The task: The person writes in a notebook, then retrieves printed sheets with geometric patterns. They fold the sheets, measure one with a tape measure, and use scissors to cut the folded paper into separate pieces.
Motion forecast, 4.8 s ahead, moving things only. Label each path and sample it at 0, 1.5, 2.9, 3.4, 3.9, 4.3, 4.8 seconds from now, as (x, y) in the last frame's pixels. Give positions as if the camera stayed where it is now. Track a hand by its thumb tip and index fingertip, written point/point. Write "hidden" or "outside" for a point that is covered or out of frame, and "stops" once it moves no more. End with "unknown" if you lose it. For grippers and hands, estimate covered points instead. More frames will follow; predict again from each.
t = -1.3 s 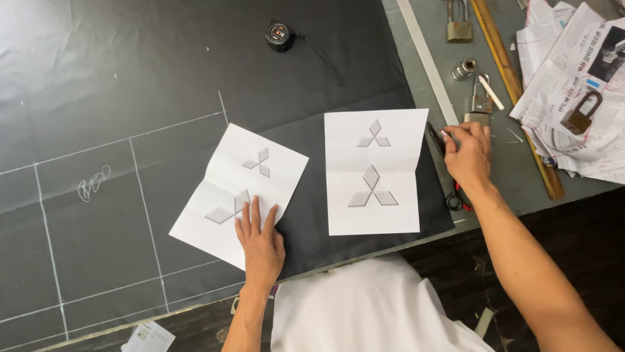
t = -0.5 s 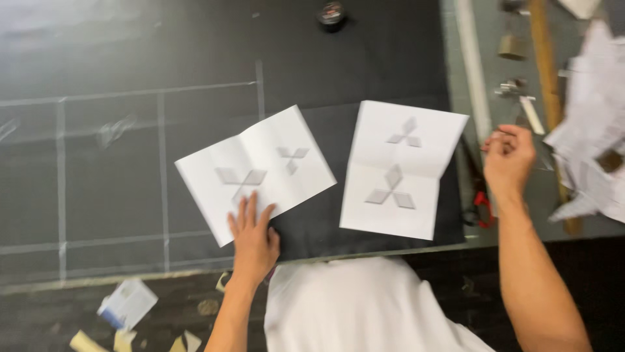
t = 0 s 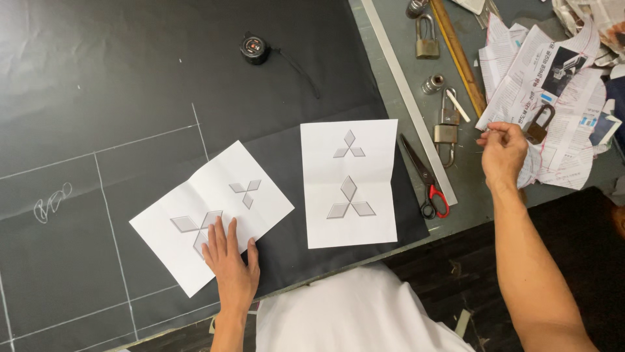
white sheet with two printed three-diamond logos: (212, 217) (227, 225) (221, 205) stops
black tape measure with wrist strap: (255, 49) (287, 66) (208, 249) (190, 260) (151, 265) (157, 246) (171, 232)
left hand: (251, 243)/(232, 221) (206, 283)/(202, 265) (228, 244)/(217, 219) (238, 247)/(212, 218) (185, 250)/(170, 243) (191, 228)/(184, 220) (193, 222)/(185, 223)
right hand: (491, 131)/(488, 126) (309, 66)/(319, 37) (229, 241)/(220, 232) (227, 227)/(224, 225) (285, 180)/(283, 174) (291, 157)/(293, 151) (263, 211)/(278, 172)

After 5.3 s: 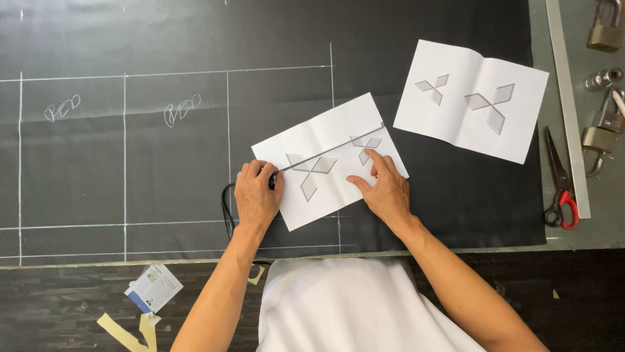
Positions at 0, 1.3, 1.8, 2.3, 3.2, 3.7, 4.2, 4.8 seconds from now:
white sheet with two printed three-diamond logos: (330, 161) (330, 161) (330, 161) (349, 178) (360, 206) (371, 135) (325, 183) (323, 170)
black tape measure with wrist strap: (270, 181) (224, 175) (202, 178) stops
small red stick with white tip: hidden (421, 173) (473, 148) (413, 193) stops
left hand: (280, 174)/(275, 173) (228, 163)/(218, 159) (266, 141)/(245, 117) (352, 132)/(339, 106) (374, 165)/(367, 127) (340, 111)/(336, 102) (276, 232)/(294, 223) (294, 202)/(280, 181)
right hand: (348, 181)/(367, 153) (395, 167)/(411, 150) (412, 157)/(431, 140) (389, 169)/(411, 135) (398, 169)/(411, 140) (430, 139)/(445, 107) (372, 233)/(367, 220) (360, 196)/(380, 165)

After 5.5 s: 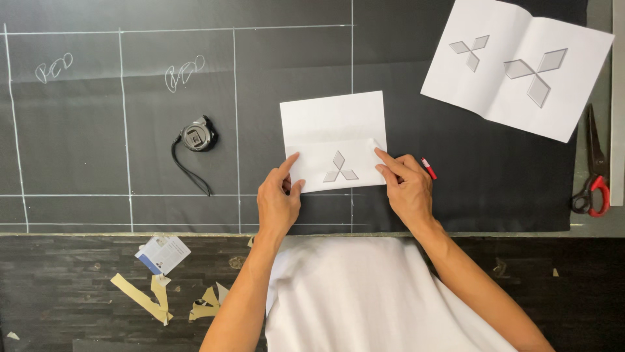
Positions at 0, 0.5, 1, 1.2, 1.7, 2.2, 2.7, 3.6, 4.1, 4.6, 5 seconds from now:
left hand: (303, 184)/(297, 154) (303, 186)/(299, 158) (303, 185)/(297, 159) (302, 185)/(296, 158) (301, 186)/(294, 159) (297, 188)/(291, 162) (299, 187)/(294, 160) (297, 192)/(300, 158) (330, 186)/(304, 152) (312, 186)/(293, 155) (331, 184)/(319, 149)
right hand: (378, 166)/(377, 149) (377, 168)/(378, 151) (376, 167)/(378, 149) (375, 167)/(376, 149) (374, 167)/(375, 150) (373, 167)/(372, 151) (364, 179)/(360, 152) (348, 186)/(362, 151) (349, 187)/(362, 151) (352, 187)/(368, 152) (350, 188)/(369, 150)

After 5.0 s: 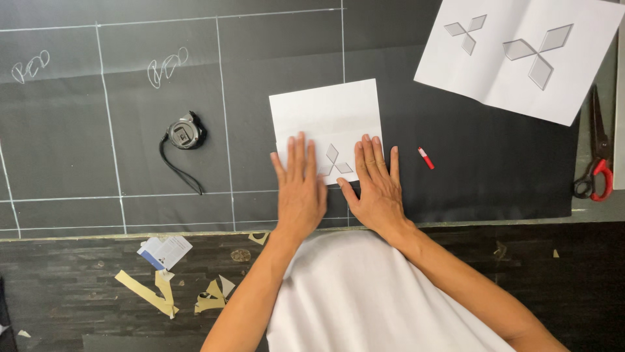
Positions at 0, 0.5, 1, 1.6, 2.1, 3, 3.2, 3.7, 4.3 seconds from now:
white sheet with two printed three-diamond logos: (514, 51) (514, 51) (514, 51) (514, 51) (514, 51) (514, 51) (514, 51) (495, 19) (590, 14)
left hand: (322, 178)/(308, 142) (335, 177)/(314, 140) (336, 180)/(310, 138) (292, 186)/(293, 148) (317, 180)/(308, 147) (315, 163)/(311, 126) (317, 148)/(310, 119) (379, 135)/(365, 110) (426, 72)/(422, 74)
right hand: (341, 182)/(359, 143) (384, 173)/(385, 143) (354, 173)/(359, 144) (358, 173)/(362, 143) (355, 176)/(358, 145) (379, 152)/(371, 131) (451, 91)/(459, 63) (506, 52)/(558, 17) (574, 90)/(605, 58)

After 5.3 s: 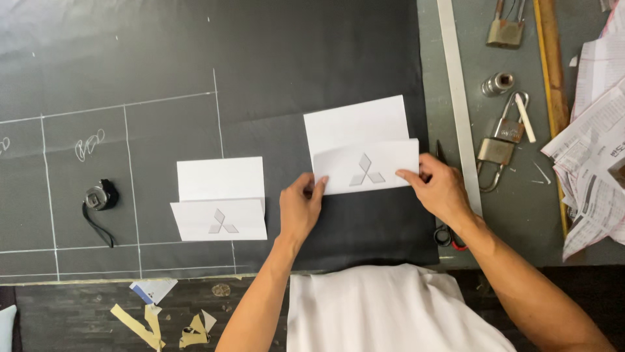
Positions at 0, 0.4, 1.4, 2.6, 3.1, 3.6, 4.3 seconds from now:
left hand: (324, 181)/(319, 185) (326, 177)/(316, 179) (322, 175)/(315, 158) (323, 187)/(348, 159) (358, 180)/(351, 159) (366, 182)/(360, 154) (349, 188)/(358, 159)
right hand: (399, 172)/(413, 170) (395, 169)/(405, 141) (394, 167)/(405, 147) (393, 168)/(403, 147) (396, 167)/(407, 147) (396, 169)/(407, 149) (392, 205)/(398, 180)

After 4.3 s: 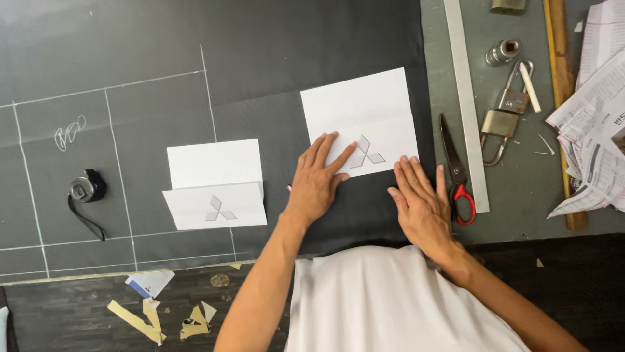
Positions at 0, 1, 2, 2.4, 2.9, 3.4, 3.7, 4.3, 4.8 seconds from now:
left hand: (347, 175)/(355, 144) (320, 177)/(343, 150) (369, 176)/(346, 142) (372, 172)/(354, 138) (330, 179)/(346, 144) (309, 191)/(340, 145) (331, 180)/(339, 139) (316, 189)/(341, 144) (327, 184)/(341, 144)
right hand: (391, 190)/(397, 164) (368, 171)/(372, 164) (392, 163)/(395, 149) stops

